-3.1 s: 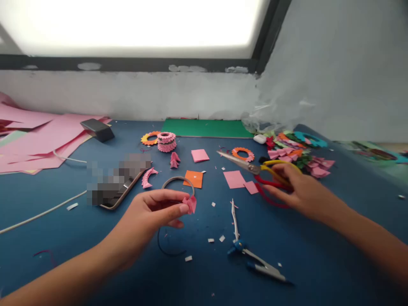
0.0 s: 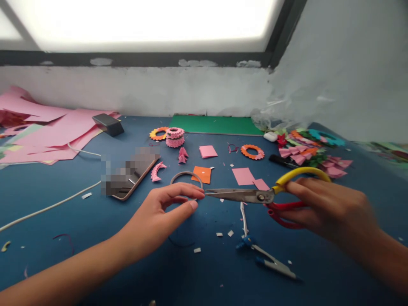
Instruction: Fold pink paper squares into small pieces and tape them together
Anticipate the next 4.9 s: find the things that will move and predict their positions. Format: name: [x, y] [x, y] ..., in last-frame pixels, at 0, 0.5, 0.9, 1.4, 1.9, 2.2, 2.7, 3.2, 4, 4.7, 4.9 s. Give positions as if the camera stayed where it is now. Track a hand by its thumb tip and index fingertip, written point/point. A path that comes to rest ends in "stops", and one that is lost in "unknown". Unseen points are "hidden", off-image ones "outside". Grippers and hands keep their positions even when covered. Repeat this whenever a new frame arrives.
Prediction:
scissors with red and yellow handles: [269, 197] [263, 205] [285, 171] [280, 170] [277, 171] [277, 171] [272, 173] [271, 175] [272, 175] [273, 170] [284, 163]
folded pink paper cluster: hidden [190, 214] [190, 214] [190, 214] [190, 214] [190, 214] [190, 214] [190, 214] [194, 221] [200, 231] [196, 231]
thin gray tape roll: [187, 186] [187, 186] [187, 186] [187, 186] [187, 186] [187, 186] [176, 202] [176, 192] [166, 193] [166, 193] [164, 190]
left hand: [199, 200]/[205, 198] [206, 203]/[202, 213] [185, 173]/[186, 173] [178, 170]/[175, 168] [170, 165]/[165, 152] [171, 164]/[170, 159] [177, 185]/[185, 180] [174, 176]/[185, 177] [192, 224]/[201, 224] [198, 229]/[204, 227] [185, 207]/[187, 197]
right hand: [278, 201]/[283, 191] [268, 207]/[276, 195] [287, 182]/[297, 168] [281, 178]/[289, 167] [279, 182]/[288, 168] [279, 182]/[286, 169] [278, 183]/[276, 169] [277, 182]/[272, 178] [277, 181]/[273, 179] [279, 179]/[281, 169] [288, 172]/[299, 166]

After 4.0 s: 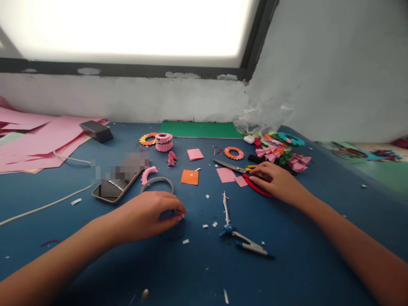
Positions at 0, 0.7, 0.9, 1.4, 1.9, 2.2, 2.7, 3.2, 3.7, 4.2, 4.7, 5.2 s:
scissors with red and yellow handles: [247, 172] [248, 167] [256, 161] [256, 162] [246, 173] stops
folded pink paper cluster: [181, 215] [187, 224] [183, 224] [183, 224] [183, 224] [183, 224] [182, 227] [193, 212] [195, 209] [192, 233] hidden hidden
small pink paper square: [241, 181] [241, 181] [241, 181] [241, 181] [241, 181] [241, 181] [241, 181] [240, 182] [236, 180] [229, 186] [223, 201] [218, 203]
thin gray tape roll: [157, 192] [157, 192] [154, 189] [142, 190] [143, 200] [159, 199] stops
left hand: [179, 216]/[188, 217] [184, 220]/[190, 219] [173, 203]/[175, 195] [143, 202]/[160, 191] [137, 216]/[160, 203] [181, 224]/[191, 217] [183, 224]/[192, 224] [186, 216]/[194, 217] [183, 214]/[191, 218] [178, 252]/[197, 259] unknown
right hand: [251, 176]/[249, 175] [253, 175]/[255, 167] [259, 168]/[268, 163] [261, 170]/[271, 164] [252, 180]/[255, 172] [255, 177]/[257, 170] [255, 174]/[255, 171] [240, 180]/[237, 179] [242, 179]/[240, 179] [233, 188]/[229, 187] [227, 197]/[223, 198] [221, 203]/[217, 200]

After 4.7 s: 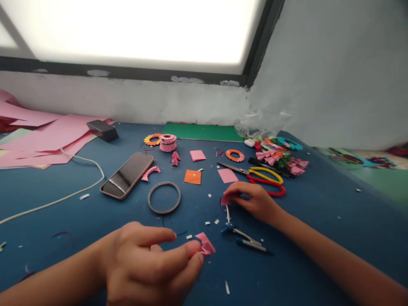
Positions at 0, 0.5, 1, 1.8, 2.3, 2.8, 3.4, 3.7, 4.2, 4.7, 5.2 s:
small pink paper square: [225, 200] [220, 202] [219, 208] [205, 204] [206, 203] [207, 203] [207, 203] [205, 204] [208, 201] [202, 191] [204, 194]
right hand: [229, 196]/[225, 196] [224, 201]/[220, 198] [226, 205]/[217, 201] [208, 202]/[205, 203] [215, 202]/[206, 204] [216, 202]/[207, 204] [216, 203]/[206, 203] [216, 205]/[207, 204] [213, 205]/[211, 202] [206, 192]/[206, 193] [207, 190]/[209, 195]

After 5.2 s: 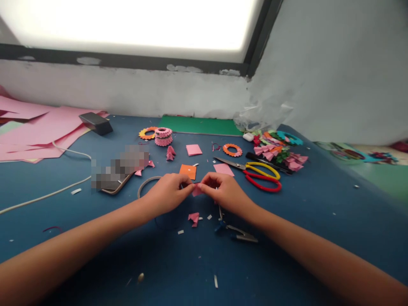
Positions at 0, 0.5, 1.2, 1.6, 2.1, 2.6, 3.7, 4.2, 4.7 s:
left hand: [195, 186]/[191, 194] [194, 191]/[188, 195] [192, 195]/[191, 194] [193, 196]/[192, 195] [195, 196]/[194, 197] [194, 196]/[194, 197] [193, 188]/[195, 191] stops
right hand: [199, 185]/[201, 190] [200, 191]/[201, 192] [201, 194]/[201, 196] [201, 194]/[203, 196] [201, 195]/[202, 197] [202, 195]/[200, 195] [200, 188]/[196, 190] [201, 187]/[195, 187] [197, 190]/[195, 190]

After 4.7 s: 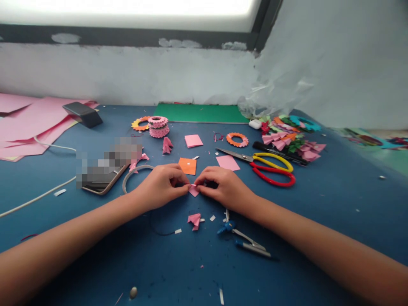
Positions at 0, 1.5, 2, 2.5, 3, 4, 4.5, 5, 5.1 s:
left hand: [190, 186]/[188, 190] [184, 190]/[189, 193] [182, 191]/[186, 194] [174, 191]/[189, 195] [191, 198]/[191, 190] [196, 185]/[196, 191] [193, 183]/[192, 191] [187, 189]/[187, 192] [185, 189]/[187, 191]
right hand: [197, 188]/[194, 188] [200, 197]/[192, 196] [199, 197]/[192, 195] [210, 203]/[202, 202] [209, 200]/[202, 199] [192, 188]/[194, 185] [196, 188]/[193, 183] [199, 189]/[193, 191] [199, 189]/[194, 193]

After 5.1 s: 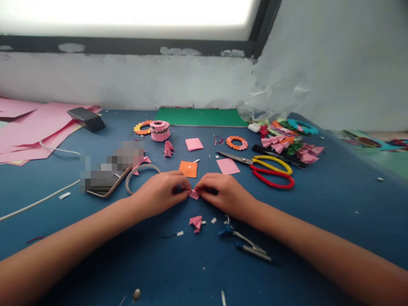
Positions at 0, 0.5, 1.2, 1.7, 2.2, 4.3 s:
left hand: [187, 191]/[189, 194] [184, 195]/[191, 199] [184, 200]/[188, 200] [186, 201]/[190, 201] [172, 200]/[193, 196] unknown
right hand: [200, 192]/[195, 195] [204, 195]/[196, 197] [204, 197]/[194, 196] [204, 199]/[197, 199] [212, 198]/[200, 198] [202, 195]/[199, 196]

